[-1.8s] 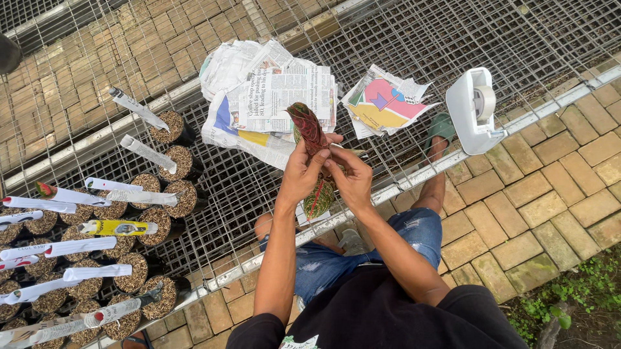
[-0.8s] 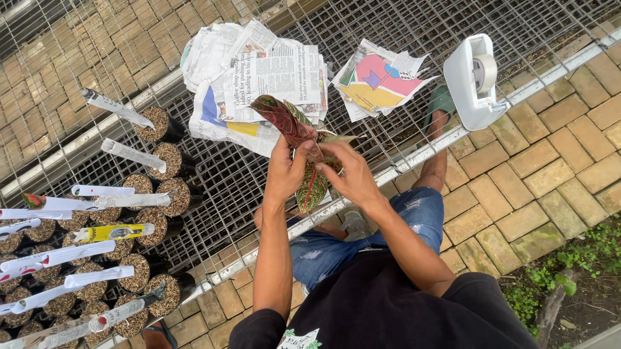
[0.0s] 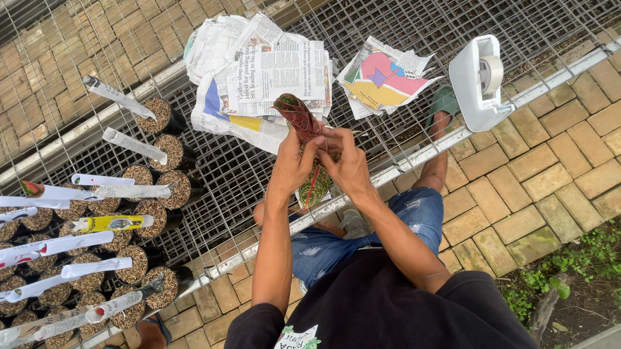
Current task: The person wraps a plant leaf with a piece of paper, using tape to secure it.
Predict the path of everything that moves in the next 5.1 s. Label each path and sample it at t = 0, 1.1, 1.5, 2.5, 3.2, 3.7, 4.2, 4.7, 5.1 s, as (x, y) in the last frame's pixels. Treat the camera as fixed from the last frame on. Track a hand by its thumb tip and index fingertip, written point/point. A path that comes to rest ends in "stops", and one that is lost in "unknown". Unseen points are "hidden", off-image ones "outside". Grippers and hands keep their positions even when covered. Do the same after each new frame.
left hand: (321, 137)/(321, 129) (317, 136)/(319, 130) (317, 137)/(318, 131) (315, 138)/(317, 117) (311, 140)/(316, 122) (303, 204)/(301, 181) (304, 163)/(295, 145) (305, 161)/(304, 142) (309, 161)/(304, 142)
right hand: (319, 151)/(328, 135) (329, 159)/(330, 141) (314, 150)/(318, 136) (311, 145)/(310, 154) (318, 144)/(314, 148) (314, 147)/(312, 147) stops

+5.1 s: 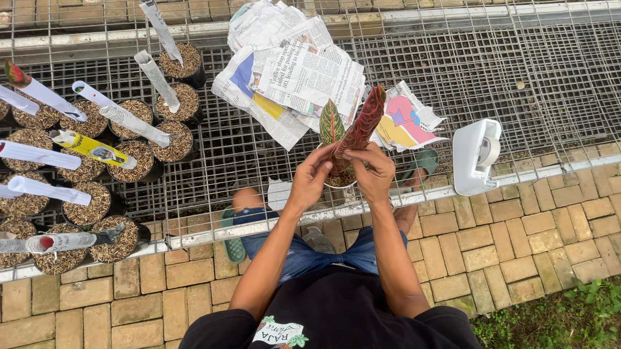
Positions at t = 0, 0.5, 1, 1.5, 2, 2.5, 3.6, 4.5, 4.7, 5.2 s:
left hand: (332, 163)/(336, 144) (324, 157)/(323, 142) (340, 167)/(340, 146) (314, 156)/(314, 145) (348, 156)/(357, 130) (345, 153)/(355, 135) (335, 152)/(345, 137) stops
right hand: (346, 154)/(347, 154) (349, 155)/(350, 156) (349, 155)/(349, 155) (349, 153)/(349, 153) (350, 152)/(349, 149) (342, 198)/(336, 181) (360, 174)/(354, 171) (339, 176)/(354, 162) (339, 176)/(350, 163) (336, 178)/(348, 167)

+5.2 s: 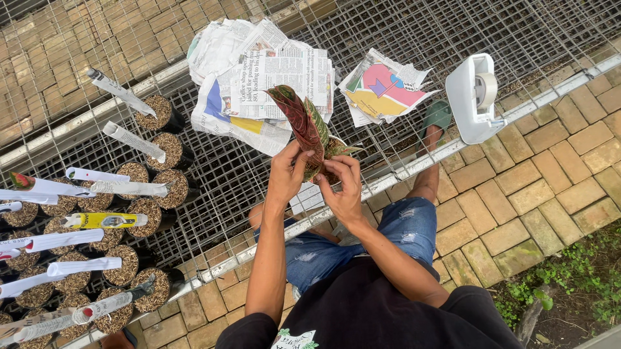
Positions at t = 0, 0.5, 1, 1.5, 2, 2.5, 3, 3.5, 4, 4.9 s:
potted plant with red and green leaves: (310, 137) (310, 137) (311, 138) (315, 137) (318, 135) (319, 135) (323, 137) (326, 140) (319, 146) (310, 143)
left hand: (310, 152)/(314, 136) (310, 150)/(314, 134) (312, 152)/(317, 135) (314, 151)/(320, 136) (319, 152)/(327, 135) (318, 152)/(327, 138) (319, 154)/(326, 140) (318, 154)/(323, 138) (315, 153)/(321, 134) (304, 154)/(311, 133)
right hand: (319, 176)/(326, 162) (316, 178)/(328, 164) (323, 169)/(330, 154) (321, 162)/(323, 149) (320, 161)/(337, 144) (318, 160)/(330, 147) (321, 162)/(333, 145) (323, 162)/(333, 151) (325, 65)/(324, 61) (297, 34)/(296, 31)

